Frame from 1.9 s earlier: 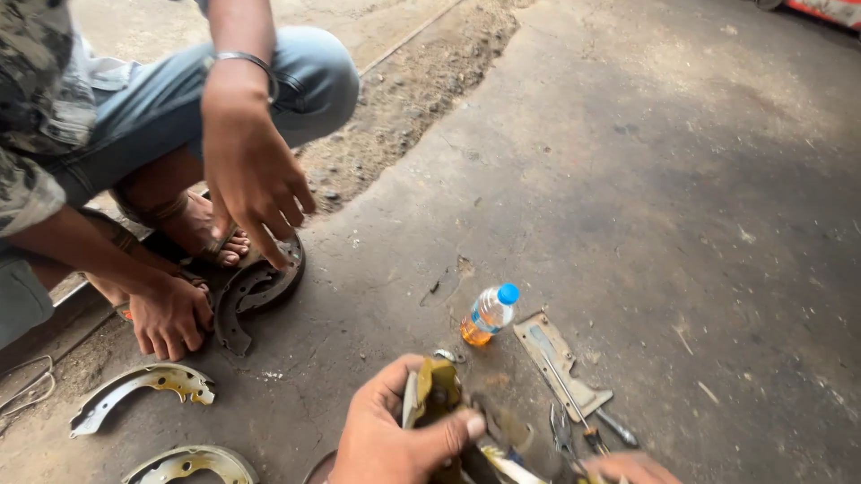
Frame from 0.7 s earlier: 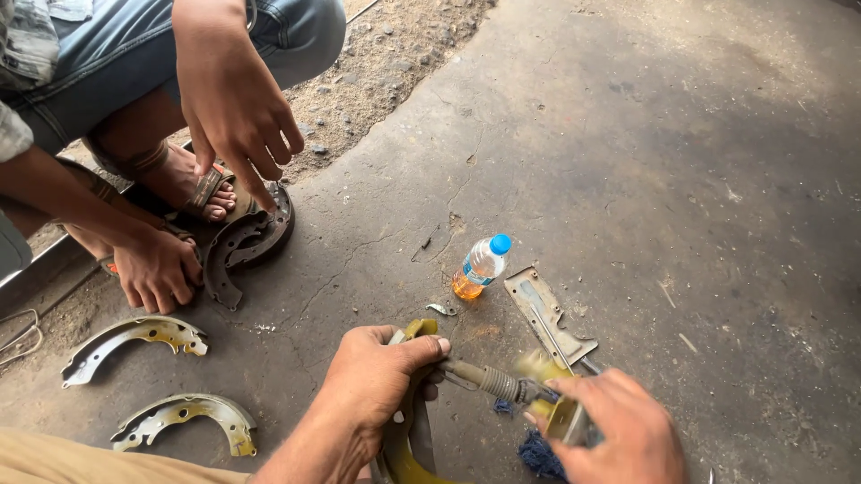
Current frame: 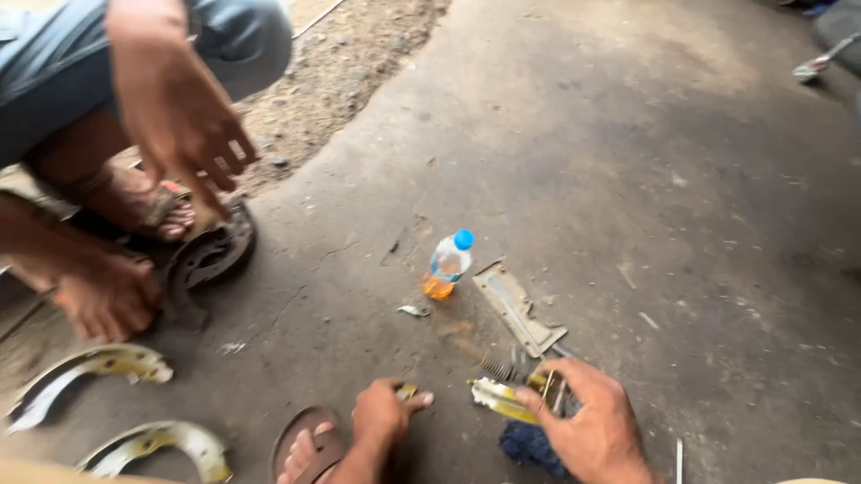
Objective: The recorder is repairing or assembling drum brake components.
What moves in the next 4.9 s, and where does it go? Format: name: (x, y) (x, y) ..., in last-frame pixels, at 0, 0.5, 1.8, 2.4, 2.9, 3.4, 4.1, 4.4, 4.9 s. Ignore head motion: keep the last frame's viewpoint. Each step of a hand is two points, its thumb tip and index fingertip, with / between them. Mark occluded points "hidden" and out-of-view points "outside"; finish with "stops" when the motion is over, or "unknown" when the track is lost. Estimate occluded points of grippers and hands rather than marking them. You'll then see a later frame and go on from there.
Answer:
yellow brake shoe with lever: (404, 410) outside stops
yellow brake shoe with adjuster and spring: (514, 397) (515, 401) (475, 443) (467, 439) (472, 430) (474, 429) (472, 422) (461, 430) (464, 431)
small black-handled screwdriver: (552, 390) (550, 388) (485, 375) (478, 365) (473, 363) (473, 362) (474, 352) (462, 355) (474, 349)
left hand: (428, 398)/(401, 387) (452, 336)/(459, 326) (450, 387)/(454, 375) (442, 385)/(452, 374) (434, 375)/(442, 370) (435, 375)/(442, 369) (439, 370)/(446, 369) (435, 366)/(440, 364) (438, 366)/(436, 362)
right hand: (519, 392)/(540, 371) (515, 397)/(539, 379) (459, 405)/(466, 396) (447, 404)/(460, 395) (451, 400)/(457, 385) (452, 398)/(457, 384) (451, 389)/(458, 373) (447, 381)/(454, 370) (452, 371)/(462, 364)

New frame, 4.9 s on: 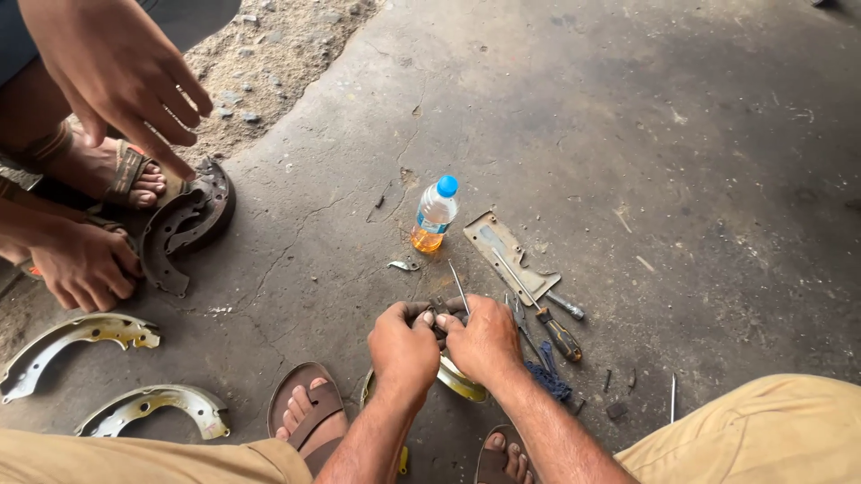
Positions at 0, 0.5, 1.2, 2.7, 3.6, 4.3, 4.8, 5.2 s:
yellow brake shoe with lever: (396, 444) (396, 444) (396, 444) (396, 444) (396, 444) (396, 444) (396, 444) (377, 365)
yellow brake shoe with adjuster and spring: (457, 374) (454, 361) (457, 366) (485, 305) (480, 310) (490, 279) (497, 277) (508, 281)
small black-handled screwdriver: (463, 294) (453, 288) (447, 322) (518, 292) (528, 294) (524, 303) (528, 309) (541, 313)
left hand: (427, 313)/(425, 310) (417, 310)/(410, 310) (425, 323)/(423, 304) (417, 300)/(410, 273) (418, 282)/(423, 252) (392, 276)/(400, 245) (368, 326)/(351, 313) (388, 377)/(364, 354)
right hand: (442, 317)/(452, 311) (430, 319)/(439, 312) (435, 353)/(434, 330) (482, 309)/(506, 282) (487, 312)/(506, 295) (484, 314)/(507, 278) (493, 312)/(518, 275) (507, 314)/(529, 278)

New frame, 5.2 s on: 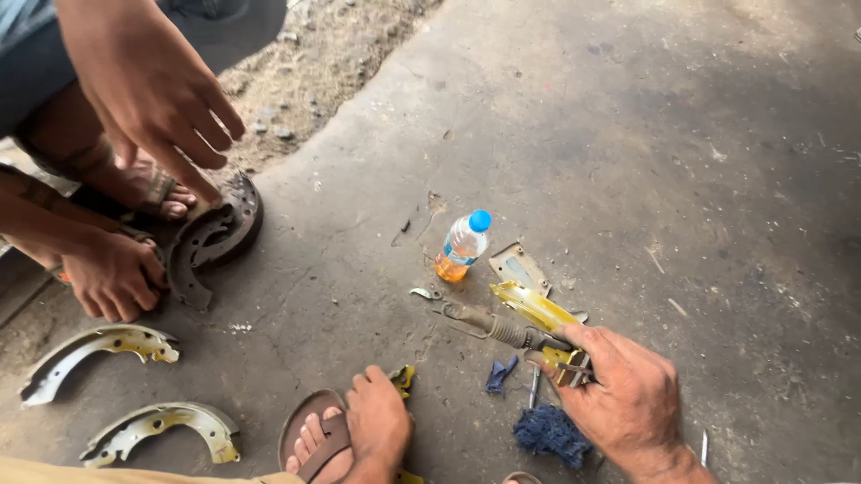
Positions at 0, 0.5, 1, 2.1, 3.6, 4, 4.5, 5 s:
yellow brake shoe with lever: (401, 410) (428, 363) hidden hidden hidden hidden hidden outside
yellow brake shoe with adjuster and spring: (542, 329) (567, 307) (664, 318) (698, 349) (611, 388) (626, 443) (637, 466) (644, 474)
small black-handled screwdriver: (576, 367) (596, 370) (695, 413) (724, 435) (685, 395) (698, 407) (704, 414) (706, 422)
left hand: (401, 407)/(378, 380) (428, 328)/(411, 300) (481, 304)/(467, 263) (539, 327)/(530, 286) (534, 339)/(529, 293) (529, 343)/(527, 298) (526, 356)/(526, 307) (579, 424)/(543, 314)
right hand: (538, 363)/(565, 329) (575, 357)/(589, 321) (645, 373)/(688, 337) (684, 399)/(721, 367) (629, 405)/(647, 379) (636, 418)/(665, 411) (637, 423)/(669, 419) (637, 432)/(655, 429)

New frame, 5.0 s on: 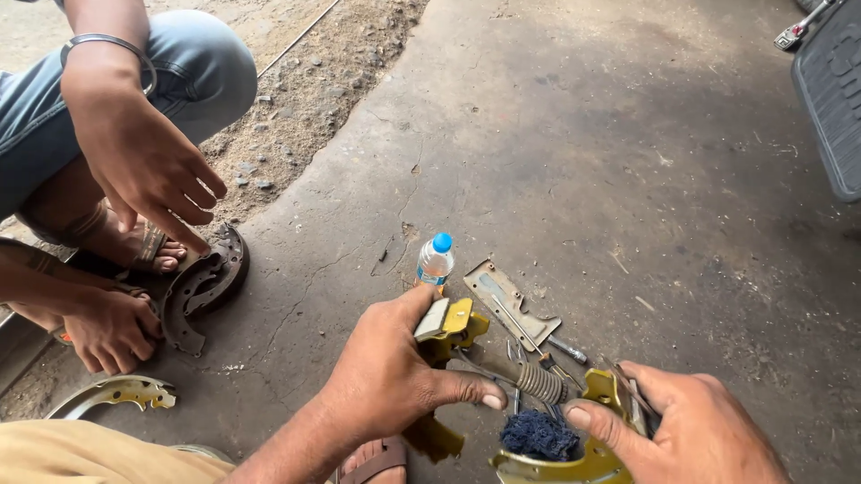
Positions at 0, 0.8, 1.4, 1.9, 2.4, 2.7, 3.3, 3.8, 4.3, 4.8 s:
yellow brake shoe with lever: (430, 376) (460, 422) (395, 431) (412, 412) (400, 438) (393, 441) (406, 436) (406, 432) (403, 434) (402, 444)
yellow brake shoe with adjuster and spring: (588, 450) (636, 432) (557, 442) (508, 403) (526, 441) (502, 430) (492, 411) (488, 419) (492, 422) (489, 399)
small black-handled screwdriver: (635, 394) (675, 431) (577, 383) (525, 363) (519, 370) (496, 370) hidden hidden (448, 360) (445, 370)
left hand: (498, 401)/(468, 312) (477, 459)/(455, 388) (431, 416)/(448, 389) (446, 385)/(436, 368) (445, 387)/(437, 381) (431, 394)/(426, 389) (430, 402)/(415, 380) (430, 394)/(428, 379) (436, 389)/(431, 380) (432, 408)/(429, 394)
right hand: (575, 411)/(598, 409) (656, 450)/(653, 402) (543, 407)/(563, 404) (498, 376)/(514, 371) (495, 384)/(506, 384) (479, 387)/(497, 377) (432, 380)/(435, 371) (434, 377)/(435, 368) (435, 382)/(435, 376) (431, 391)/(433, 385)

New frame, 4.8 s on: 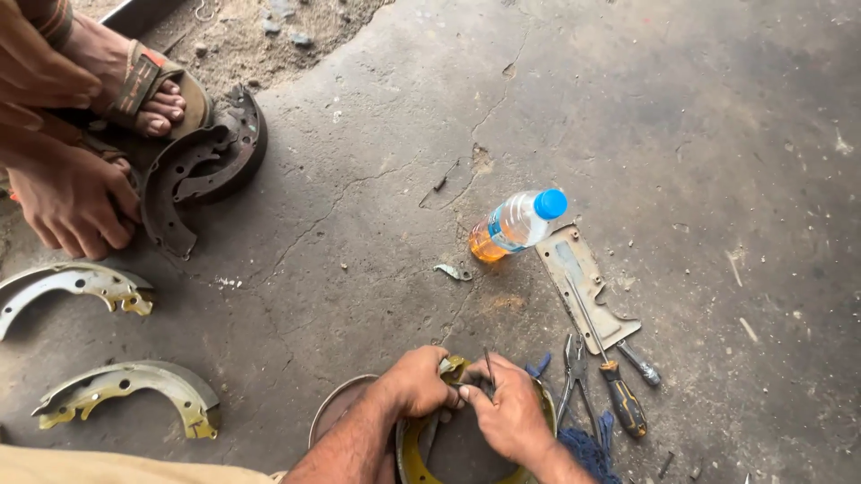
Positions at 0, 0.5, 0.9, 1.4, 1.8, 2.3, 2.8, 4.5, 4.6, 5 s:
yellow brake shoe with lever: (413, 437) (415, 436) (405, 437) (409, 439) (405, 450) (424, 449) (414, 461) hidden hidden (453, 387)
yellow brake shoe with adjuster and spring: (538, 430) (561, 434) (547, 450) outside outside outside outside hidden (594, 483) (594, 483)
small black-handled screwdriver: (490, 372) (484, 376) (482, 379) (486, 379) (487, 389) (473, 384) (487, 376) hidden (516, 358) (519, 385)
left hand: (458, 406)/(457, 385) (455, 406)/(457, 383) (449, 414)/(452, 390) (447, 402)/(442, 376) (443, 402)/(454, 365) (443, 398)/(445, 352) (467, 424)/(441, 364) unknown

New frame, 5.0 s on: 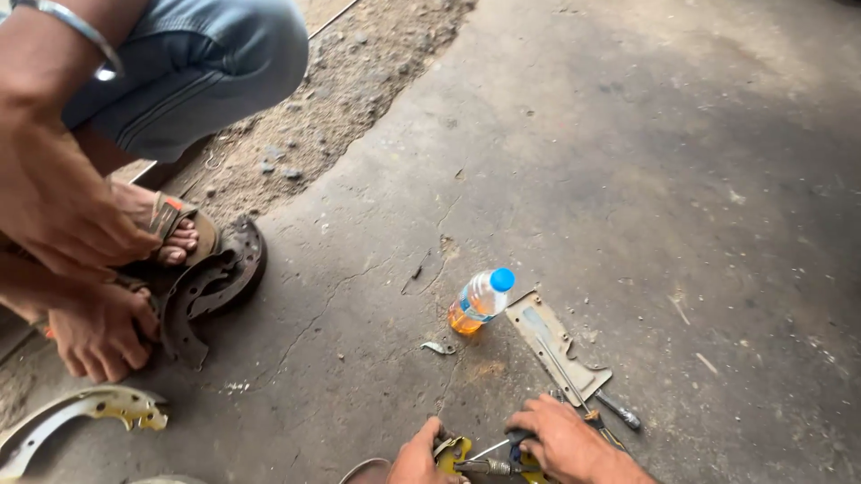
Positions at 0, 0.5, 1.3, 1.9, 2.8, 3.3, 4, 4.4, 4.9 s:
yellow brake shoe with lever: (452, 457) (448, 461) (448, 467) (447, 483) outside outside outside outside outside
yellow brake shoe with adjuster and spring: (530, 468) (530, 468) (519, 475) (512, 480) (489, 483) outside outside outside (495, 477)
small black-handled screwdriver: (509, 441) (502, 440) (484, 463) (489, 456) (482, 450) (486, 445) (485, 448) (492, 449) (500, 455)
left hand: (463, 478)/(446, 442) outside/(444, 443) (470, 476)/(446, 441) (468, 474)/(451, 442) (456, 474)/(452, 419) (458, 471)/(457, 417) (472, 474)/(473, 425) outside/(454, 442) (491, 472)/(458, 437)
right hand: (527, 451)/(509, 429) (516, 449)/(503, 430) (498, 474)/(493, 445) (495, 460)/(499, 445) (486, 456)/(493, 444) (496, 454)/(498, 438) (493, 454)/(494, 436) (496, 457)/(502, 444) (505, 462)/(512, 435)

